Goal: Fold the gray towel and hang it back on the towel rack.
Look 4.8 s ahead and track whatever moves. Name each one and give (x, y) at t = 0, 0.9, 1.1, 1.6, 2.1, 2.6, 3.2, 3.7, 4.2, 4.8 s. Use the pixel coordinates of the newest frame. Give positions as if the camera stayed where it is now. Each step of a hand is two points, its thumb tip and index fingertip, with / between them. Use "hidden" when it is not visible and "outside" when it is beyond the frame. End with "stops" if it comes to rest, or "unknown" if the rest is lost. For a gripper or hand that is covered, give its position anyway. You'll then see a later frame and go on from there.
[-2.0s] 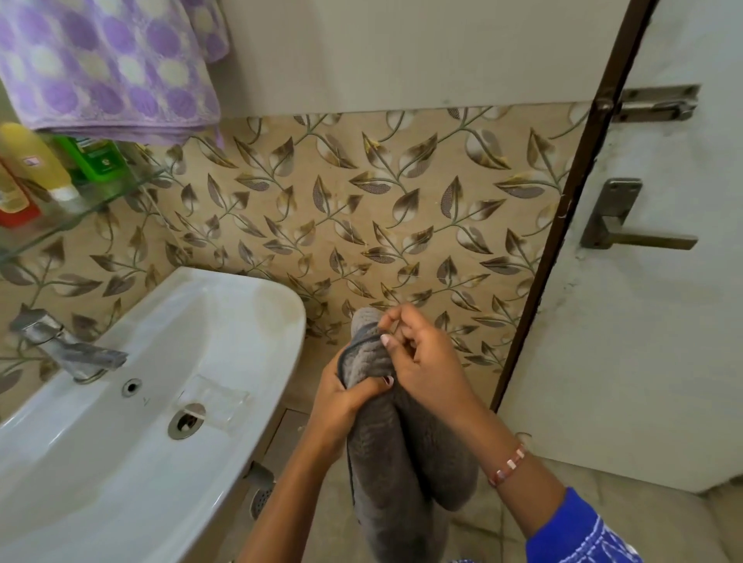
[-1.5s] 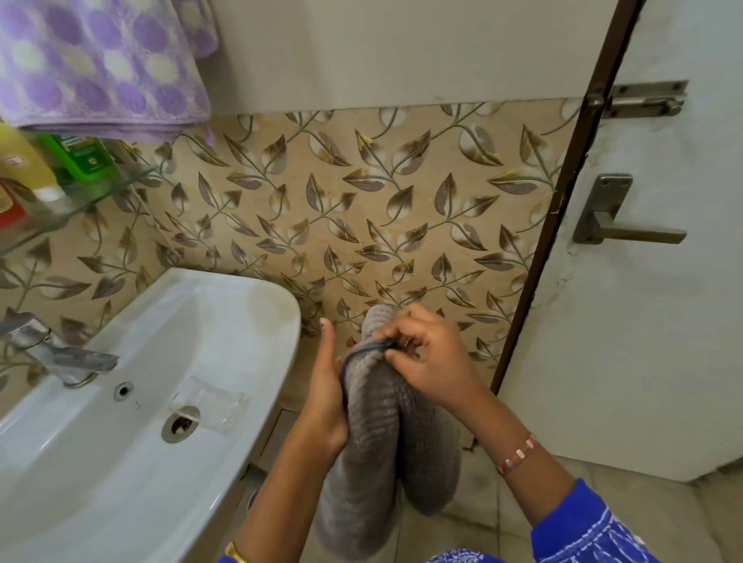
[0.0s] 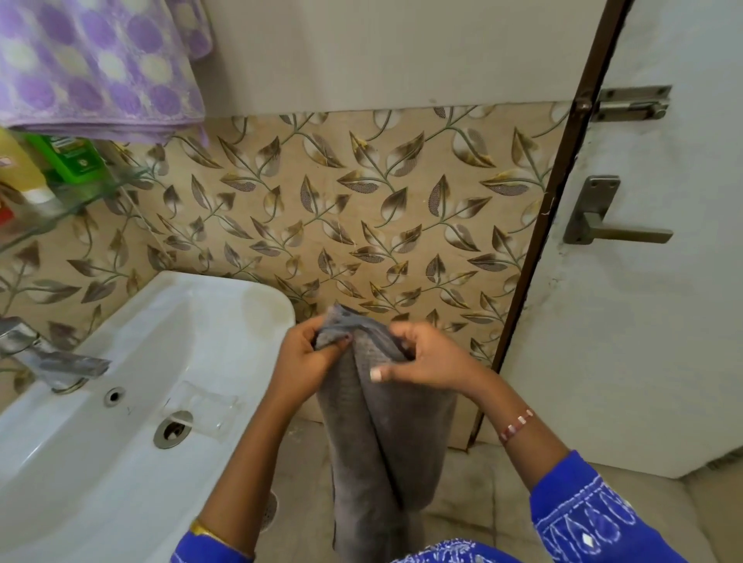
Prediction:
gray towel: (381, 430) (374, 366) (394, 360) (410, 349) (399, 293) (395, 298) (398, 256) (390, 264) (396, 252) (352, 185)
left hand: (346, 334)/(357, 324) (267, 308)/(275, 312) (280, 297)/(279, 310) (292, 232)/(298, 240) (259, 155)/(268, 167) (246, 126)/(269, 133) (397, 13)/(393, 13) (361, 112)/(358, 79) (357, 195)/(312, 124) (315, 139)/(324, 111)
right hand: (366, 377)/(369, 354) (463, 318)/(492, 301) (474, 286)/(501, 267) (486, 219)/(492, 193) (492, 138)/(492, 119) (480, 82)/(478, 84) (372, 5)/(404, 23) (417, 128)/(473, 55) (404, 91)/(418, 62) outside

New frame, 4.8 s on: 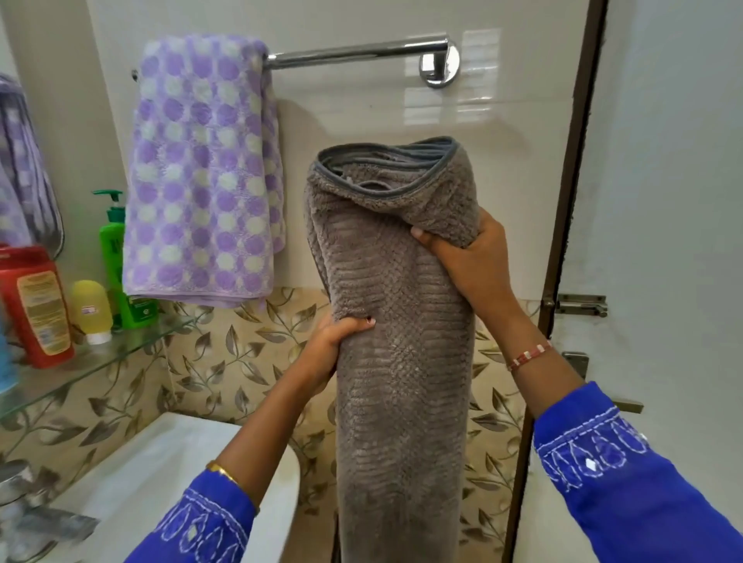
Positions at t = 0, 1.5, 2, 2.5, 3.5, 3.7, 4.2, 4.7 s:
gray towel: (401, 360) (345, 103) (332, 124) (326, 121) (341, 122) (347, 131) (342, 139) (340, 159)
left hand: (375, 326)/(378, 305) (303, 8)/outside (308, 3)/outside (316, 13)/(319, 4) (355, 6)/(329, 5) (353, 4)/(332, 18) (351, 11)/(328, 37) (346, 13)/(329, 38)
right hand: (413, 225)/(434, 201) outside (326, 6)/outside outside/(347, 12) (405, 70)/(395, 78) unknown

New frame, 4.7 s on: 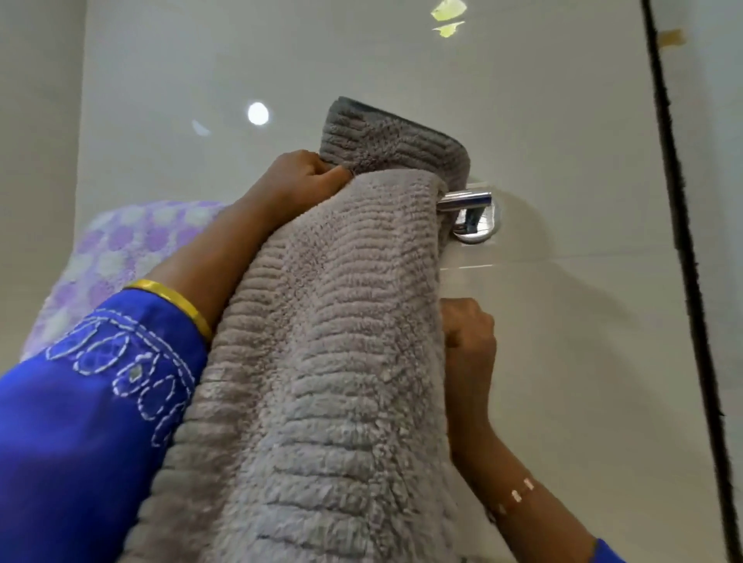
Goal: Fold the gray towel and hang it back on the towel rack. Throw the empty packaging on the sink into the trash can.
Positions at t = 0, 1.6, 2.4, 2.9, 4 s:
gray towel: (342, 348) (354, 380) (370, 384) (361, 397) (358, 359)
left hand: (350, 169)/(329, 196) (342, 176)/(324, 207) (320, 234)/(264, 202) (304, 294)/(251, 246) outside
right hand: (413, 303)/(410, 325) (425, 419)/(405, 425) (373, 188)/(418, 194) (396, 301)/(445, 233) outside

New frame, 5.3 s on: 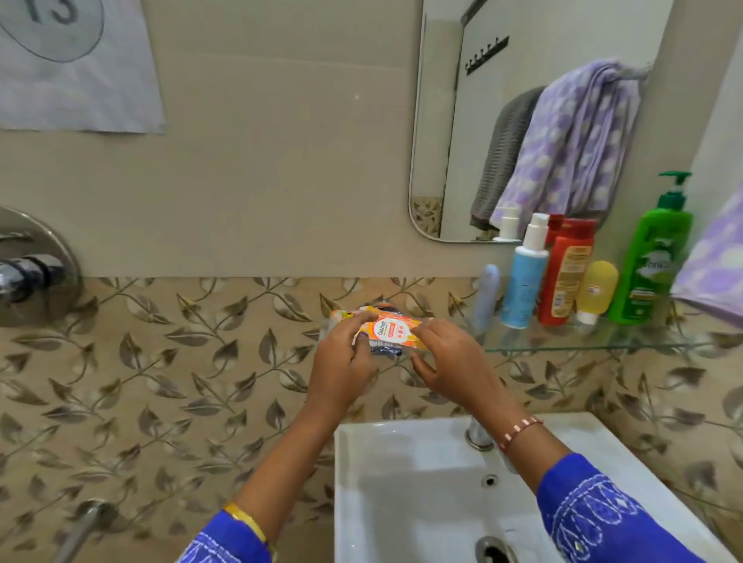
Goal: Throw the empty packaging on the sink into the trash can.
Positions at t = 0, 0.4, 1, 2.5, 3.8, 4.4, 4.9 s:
flattened orange carton: (392, 331) (400, 329) (412, 281) (427, 397) (442, 528) outside outside
plastic wrapper with dark blue strip: (374, 345) (374, 345) (392, 325) (467, 369) (479, 507) (428, 546) outside
clear plastic packaging: hidden hidden hidden (553, 523) (465, 474) (417, 508) outside
left hand: (362, 333)/(379, 315) (358, 338)/(371, 319) (370, 327)/(366, 315) (418, 407)/(426, 394) (434, 538)/(440, 522) outside/(394, 562) outside
right hand: (416, 358)/(416, 337) (429, 344)/(421, 333) (444, 303)/(442, 301) (487, 372)/(488, 376) (497, 553)/(493, 551) outside outside

